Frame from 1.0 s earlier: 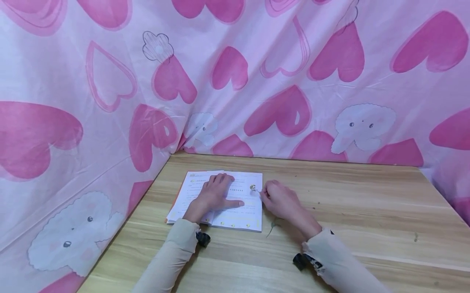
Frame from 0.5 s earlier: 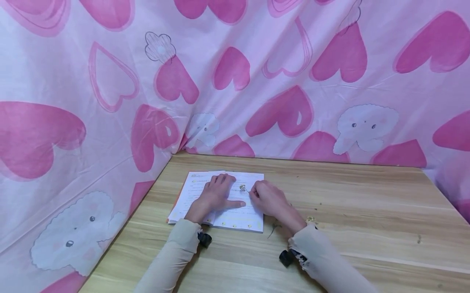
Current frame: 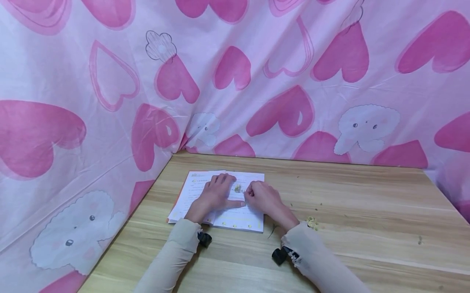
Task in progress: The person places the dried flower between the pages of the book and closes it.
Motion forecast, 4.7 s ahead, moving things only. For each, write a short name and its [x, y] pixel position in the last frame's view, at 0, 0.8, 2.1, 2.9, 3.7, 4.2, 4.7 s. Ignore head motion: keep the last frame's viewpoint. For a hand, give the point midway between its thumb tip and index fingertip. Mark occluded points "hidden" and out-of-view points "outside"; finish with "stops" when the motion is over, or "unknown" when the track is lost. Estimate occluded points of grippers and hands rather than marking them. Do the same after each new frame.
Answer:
right hand: [247, 197] [261, 186] stops

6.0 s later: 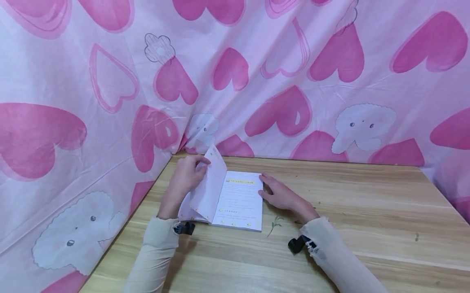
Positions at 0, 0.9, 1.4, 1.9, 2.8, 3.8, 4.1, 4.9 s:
left hand: [207, 165] [193, 180] [193, 185] [221, 177] [232, 186] stops
right hand: [260, 184] [260, 184] [260, 184] [260, 184] [264, 182] [275, 229] [275, 230] [279, 222]

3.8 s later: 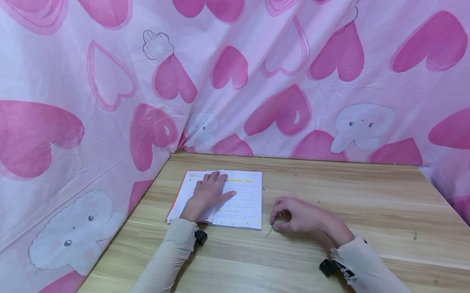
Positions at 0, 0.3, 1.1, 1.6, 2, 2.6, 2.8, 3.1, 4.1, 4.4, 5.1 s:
thin green leafy sprig: [272, 226] [271, 229] [274, 222] [279, 208] [269, 195] [255, 190] [250, 188] [245, 186] [241, 190] stops
right hand: [274, 228] [275, 230] [279, 221] [279, 207] [272, 200] [260, 193] [255, 191] [249, 190] [247, 186] [257, 181] [259, 182]

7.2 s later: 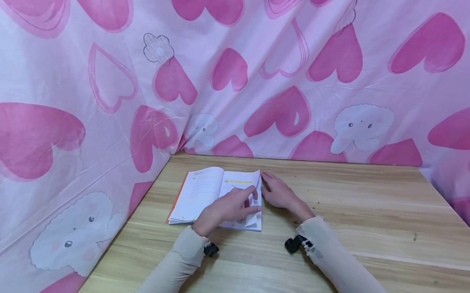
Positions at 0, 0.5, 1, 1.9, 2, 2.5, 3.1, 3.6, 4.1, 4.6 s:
left hand: [260, 206] [252, 195] [247, 184] [235, 169] [234, 168] [221, 163] [205, 162] [199, 169] [197, 180] [210, 181]

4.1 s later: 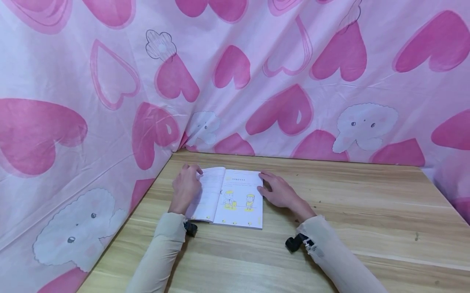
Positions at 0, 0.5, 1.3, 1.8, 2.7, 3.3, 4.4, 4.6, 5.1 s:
branched yellow dried flower cluster: hidden hidden hidden [305, 221] [305, 221] [308, 224] [307, 224] [304, 221] [294, 213]
left hand: [198, 178] [211, 179] [225, 182] stops

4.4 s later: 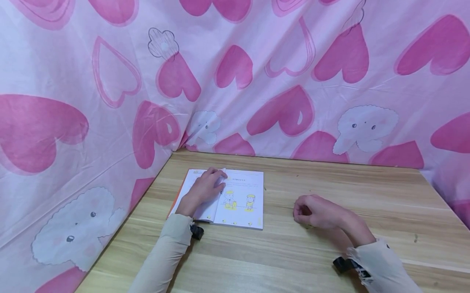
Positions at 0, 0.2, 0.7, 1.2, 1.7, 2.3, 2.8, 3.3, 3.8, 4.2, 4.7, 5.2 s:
paperback book with orange cover: [220, 198] [220, 198] [220, 198] [220, 198] [220, 198] [220, 198] [220, 198] [220, 198] [220, 197] [222, 197] [225, 196] [229, 195]
branched yellow dried flower cluster: [308, 225] [305, 221] [295, 213] [269, 210] [250, 195] [237, 192] stops
left hand: [226, 182] [226, 182] [226, 182] [226, 182] [227, 182] [226, 182] [226, 182] [224, 176] [206, 176] [205, 174] [218, 167] [223, 170]
right hand: [298, 221] [296, 215] [287, 205] [277, 203] [260, 191] [247, 191] [249, 191] [263, 183] stops

